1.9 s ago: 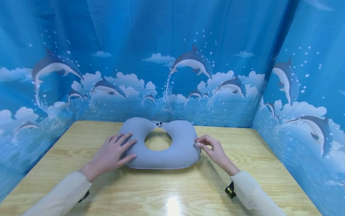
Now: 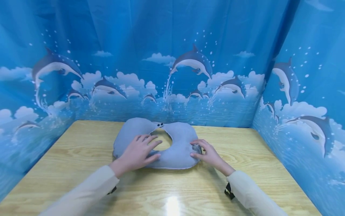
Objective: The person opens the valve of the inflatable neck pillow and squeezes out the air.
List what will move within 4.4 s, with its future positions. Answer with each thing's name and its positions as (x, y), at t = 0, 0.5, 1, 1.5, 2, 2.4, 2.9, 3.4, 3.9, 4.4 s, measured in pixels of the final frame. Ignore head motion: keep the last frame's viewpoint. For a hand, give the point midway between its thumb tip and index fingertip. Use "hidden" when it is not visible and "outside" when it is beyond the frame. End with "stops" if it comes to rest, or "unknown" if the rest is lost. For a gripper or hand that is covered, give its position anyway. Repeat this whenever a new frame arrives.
left hand: (161, 149) (177, 152) (186, 149) (187, 150) (185, 152) (185, 154) (184, 155) (184, 157) stops
right hand: (190, 149) (189, 150) (189, 151) (189, 152) (189, 153) (189, 154) (189, 155) (189, 156) stops

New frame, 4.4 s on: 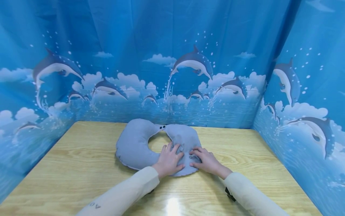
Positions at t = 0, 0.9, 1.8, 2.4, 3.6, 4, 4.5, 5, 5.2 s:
left hand: (184, 160) (176, 159) (172, 164) (171, 166) (155, 141) (148, 135) (147, 137) unknown

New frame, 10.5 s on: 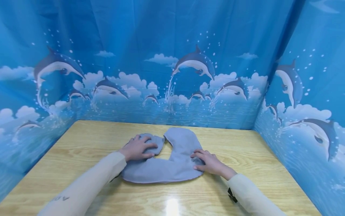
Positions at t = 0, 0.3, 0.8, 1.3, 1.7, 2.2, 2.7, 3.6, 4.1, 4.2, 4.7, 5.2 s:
left hand: (155, 151) (156, 152) (157, 152) (158, 154) (158, 155) (150, 156) (141, 163) (146, 161) (149, 158) (150, 158) (149, 160) (153, 159)

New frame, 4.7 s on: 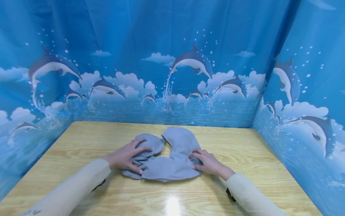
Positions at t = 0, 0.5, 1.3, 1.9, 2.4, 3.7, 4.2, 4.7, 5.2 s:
left hand: (148, 160) (151, 159) (156, 156) (157, 157) (159, 157) (158, 158) (144, 167) (143, 165) (146, 161)

